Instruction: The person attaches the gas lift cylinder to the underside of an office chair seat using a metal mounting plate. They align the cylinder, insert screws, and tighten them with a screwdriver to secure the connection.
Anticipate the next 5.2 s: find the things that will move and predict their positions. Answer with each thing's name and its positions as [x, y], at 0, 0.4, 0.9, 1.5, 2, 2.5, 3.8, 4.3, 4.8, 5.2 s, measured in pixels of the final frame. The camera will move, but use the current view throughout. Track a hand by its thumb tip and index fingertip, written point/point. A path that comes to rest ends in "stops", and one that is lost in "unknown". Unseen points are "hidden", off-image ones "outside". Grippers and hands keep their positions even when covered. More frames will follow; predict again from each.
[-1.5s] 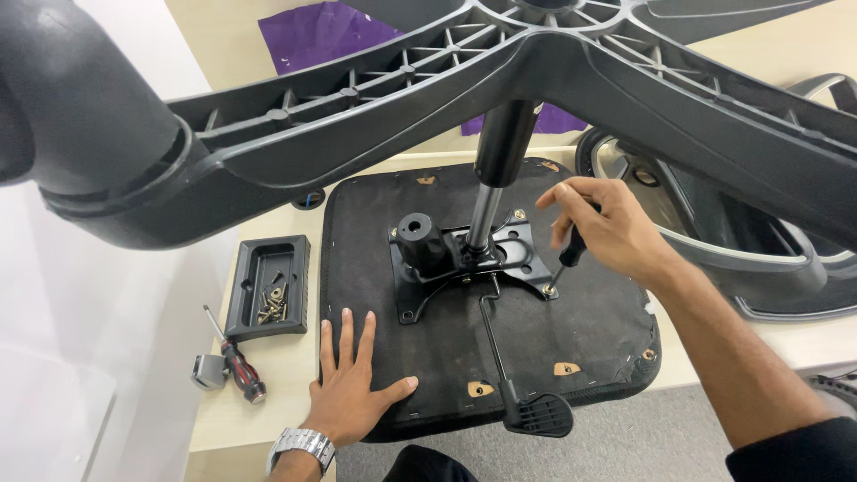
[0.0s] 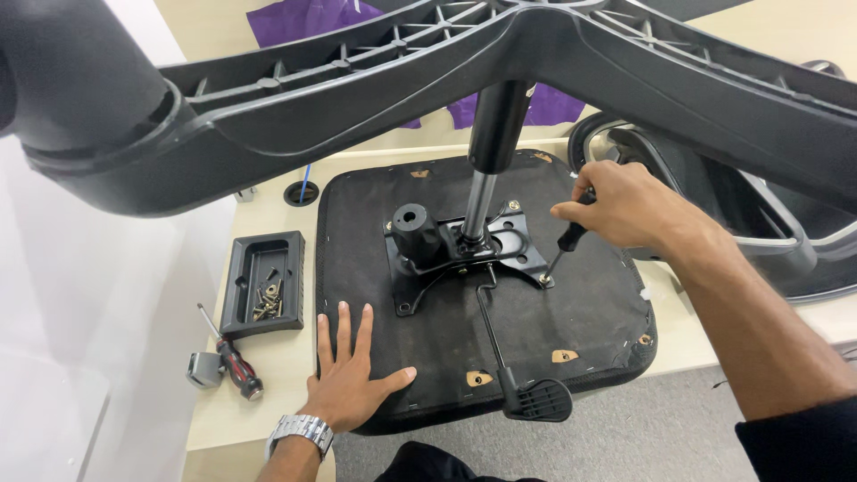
black-handled screwdriver: [572, 234] [570, 231] [587, 231] [575, 226] [577, 235] [590, 242] [583, 238] [564, 233] [565, 229] [576, 229]
right hand: [565, 213]/[585, 208] [567, 226]/[569, 214] [576, 199]/[612, 223] [559, 197]/[579, 203] [578, 165]/[596, 188] [624, 191]/[629, 214] [622, 176]/[608, 199] [556, 187]/[580, 202] [586, 176]/[559, 185] [581, 172]/[597, 179]

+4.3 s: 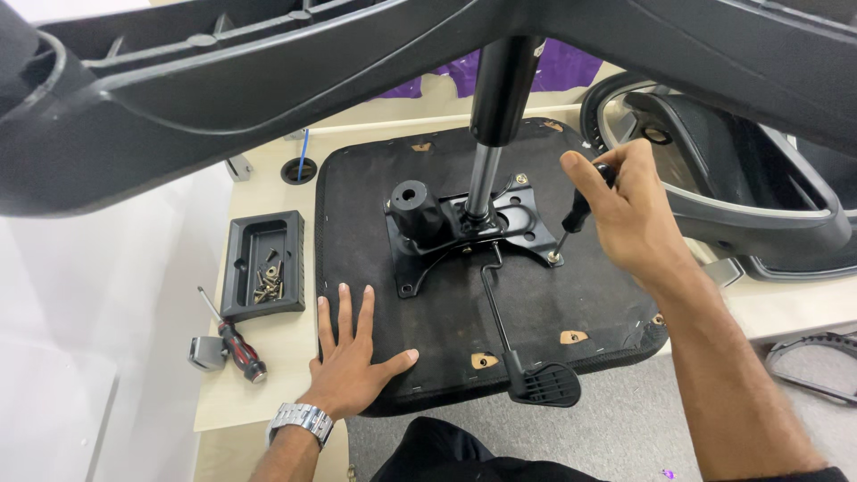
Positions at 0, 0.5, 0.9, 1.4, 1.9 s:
black-handled screwdriver: [578, 212] [580, 207] [591, 207] [584, 198] [598, 208]
right hand: [570, 161]/[596, 177] [603, 148]/[573, 158] [598, 143]/[615, 150] [599, 153]/[626, 142] [617, 131]/[611, 149]

